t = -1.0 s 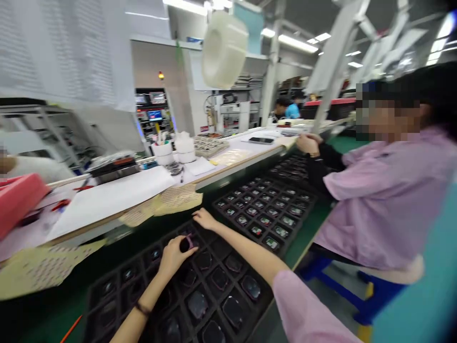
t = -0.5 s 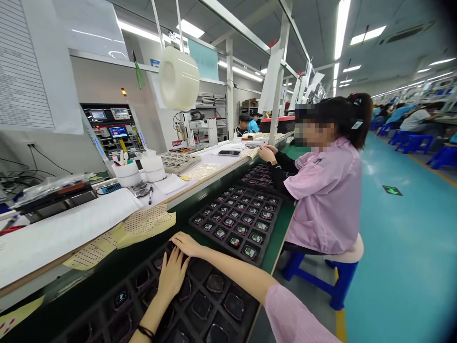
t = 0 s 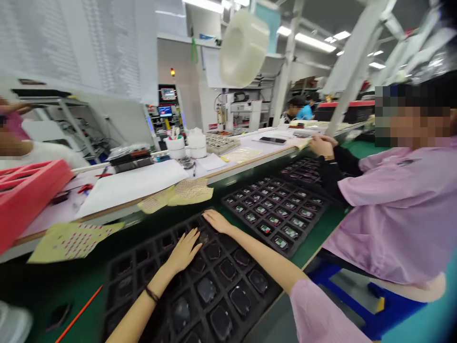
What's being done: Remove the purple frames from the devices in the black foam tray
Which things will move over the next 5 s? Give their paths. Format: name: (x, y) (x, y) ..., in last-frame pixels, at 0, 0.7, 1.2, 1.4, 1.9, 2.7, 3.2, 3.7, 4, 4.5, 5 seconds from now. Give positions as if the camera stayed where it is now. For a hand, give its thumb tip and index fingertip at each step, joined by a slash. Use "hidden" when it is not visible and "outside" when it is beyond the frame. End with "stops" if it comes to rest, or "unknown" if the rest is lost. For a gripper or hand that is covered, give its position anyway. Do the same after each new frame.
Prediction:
stack of purple-framed watch cases: hidden (187, 250) (164, 265) (167, 264) (147, 269) (124, 293) (125, 299) (81, 341) outside outside outside
left hand: (200, 245)/(202, 234) (192, 258)/(190, 248) (166, 271)/(171, 257) (165, 275)/(175, 261) (145, 282)/(156, 267) (119, 310)/(133, 287) (126, 316)/(129, 280) outside/(94, 314) (92, 341)/(99, 326) (101, 335)/(105, 326) outside/(105, 324)
right hand: (203, 215)/(199, 218) (203, 221)/(200, 228) (214, 212)/(209, 217) (214, 213)/(209, 218) (213, 214)/(209, 220) (210, 218)/(207, 222) (133, 300)/(131, 286) (113, 328)/(105, 316) outside outside outside/(99, 320)

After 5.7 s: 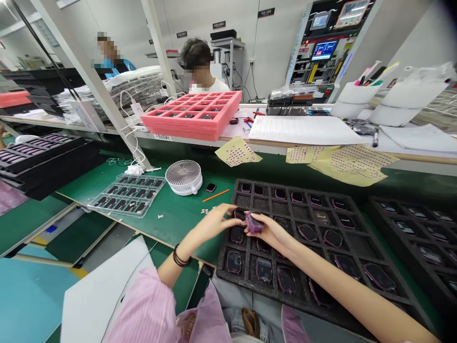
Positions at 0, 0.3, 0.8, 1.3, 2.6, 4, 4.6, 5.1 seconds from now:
stack of purple-framed watch cases: (253, 224) (261, 224) (265, 223) (265, 224) (256, 246) (281, 236) (285, 237) (290, 234)
left hand: (239, 223)/(240, 210) (211, 215)/(213, 216) (209, 214)/(209, 217) (247, 229)/(252, 230) (245, 243)/(240, 231) (270, 225)/(272, 225) (266, 232)/(280, 228) (219, 212)/(220, 211)
right hand: (252, 215)/(245, 214) (263, 214)/(252, 214) (266, 213)/(255, 213) (265, 212)/(252, 212) (256, 233)/(241, 233) (283, 236)/(284, 220) (286, 238)/(289, 221) (296, 230)/(295, 215)

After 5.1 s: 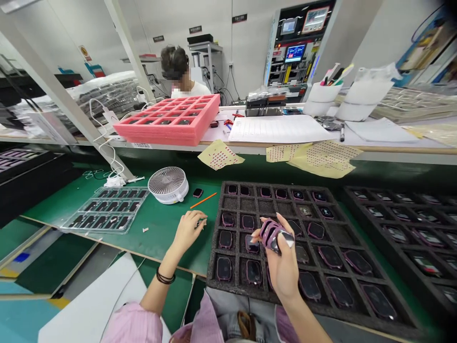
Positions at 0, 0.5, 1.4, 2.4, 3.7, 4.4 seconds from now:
stack of purple-framed watch cases: (273, 235) (263, 235) (254, 253) (254, 258) (261, 234) (276, 234)
left hand: (206, 219)/(208, 217) (210, 221)/(212, 221) (239, 256)/(248, 260) (247, 259)/(250, 260) (245, 221)/(249, 216) (263, 236)/(274, 232)
right hand: (278, 231)/(277, 215) (269, 225)/(256, 216) (252, 237)/(241, 247) (252, 242)/(246, 260) (264, 232)/(267, 216) (272, 236)/(282, 219)

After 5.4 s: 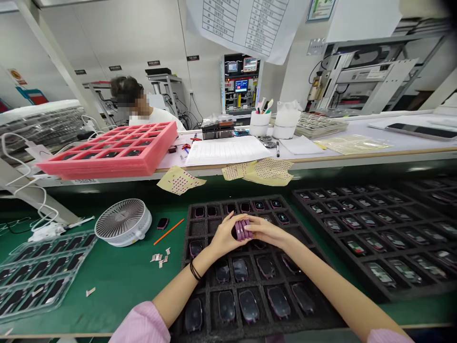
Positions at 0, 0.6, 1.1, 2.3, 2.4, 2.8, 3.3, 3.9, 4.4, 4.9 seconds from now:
stack of purple-framed watch cases: (242, 230) (252, 225) (253, 225) (252, 226) (252, 226) (253, 226) (250, 226) (238, 225) (237, 226) (232, 224)
purple-framed watch case: hidden (232, 225) (230, 227) (235, 222) (235, 222) (235, 221) (201, 225) (199, 223) (199, 226) (199, 229)
left hand: (249, 240)/(249, 217) (245, 232)/(240, 212) (233, 224)/(237, 213) (236, 224)/(240, 216) (236, 224)/(240, 216) (235, 223)/(239, 216) (204, 226)/(208, 218) (201, 228)/(204, 218) (211, 229)/(212, 211) (237, 233)/(239, 215)
right hand: (244, 228)/(238, 220) (247, 226)/(243, 218) (247, 226)/(245, 218) (245, 230)/(244, 220) (245, 230)/(244, 220) (246, 230)/(244, 220) (243, 231)/(242, 222) (231, 231)/(231, 221) (231, 231)/(229, 221) (242, 211)/(237, 216)

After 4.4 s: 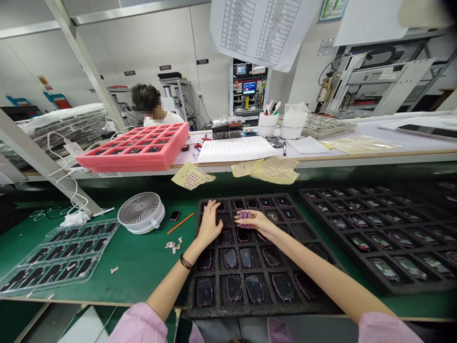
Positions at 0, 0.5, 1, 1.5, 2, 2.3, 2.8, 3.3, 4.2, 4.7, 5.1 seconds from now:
stack of purple-framed watch cases: hidden hidden hidden (206, 236) (218, 233) (226, 235) (238, 226) (239, 227) (245, 230) (226, 236) (226, 234)
left hand: (220, 221)/(222, 204) (245, 225)/(246, 208) (230, 226)/(233, 214) (206, 244)/(211, 233) (221, 242)/(224, 228) (225, 242)/(232, 231) (235, 222)/(240, 218) (237, 225)/(239, 219) (242, 226)/(246, 229) (224, 240)/(233, 232) (228, 240)/(235, 231)
right hand: (239, 222)/(237, 213) (250, 205)/(245, 210) (247, 216)/(242, 209) (238, 236)/(230, 222) (238, 310)/(216, 287) (237, 305)/(218, 284) (248, 232)/(240, 223) (248, 234)/(240, 225) (251, 236)/(241, 227) (260, 222)/(252, 211) (264, 220)/(256, 213)

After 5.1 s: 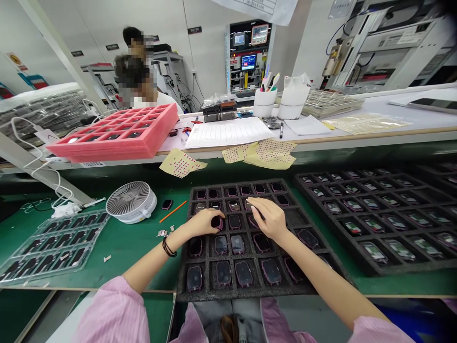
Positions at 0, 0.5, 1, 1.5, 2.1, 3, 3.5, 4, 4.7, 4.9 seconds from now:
stack of purple-framed watch cases: (216, 222) (237, 221) (250, 217) (243, 215) (243, 219) (251, 209) (240, 223) (225, 241) (214, 246) (214, 250)
left hand: (218, 229)/(226, 219) (233, 227)/(242, 218) (251, 222)/(253, 215) (248, 217)/(242, 211) (249, 229)/(246, 218) (256, 220)/(253, 203) (232, 242)/(241, 219) (169, 238)/(172, 235) (191, 258)/(197, 258) (195, 261)/(204, 264)
right hand: (253, 209)/(245, 202) (267, 197)/(258, 190) (268, 197)/(259, 191) (264, 200)/(255, 196) (262, 201)/(253, 199) (261, 197)/(258, 190) (224, 235)/(222, 220) (227, 228)/(214, 231) (214, 232)/(200, 236) (214, 234)/(199, 239)

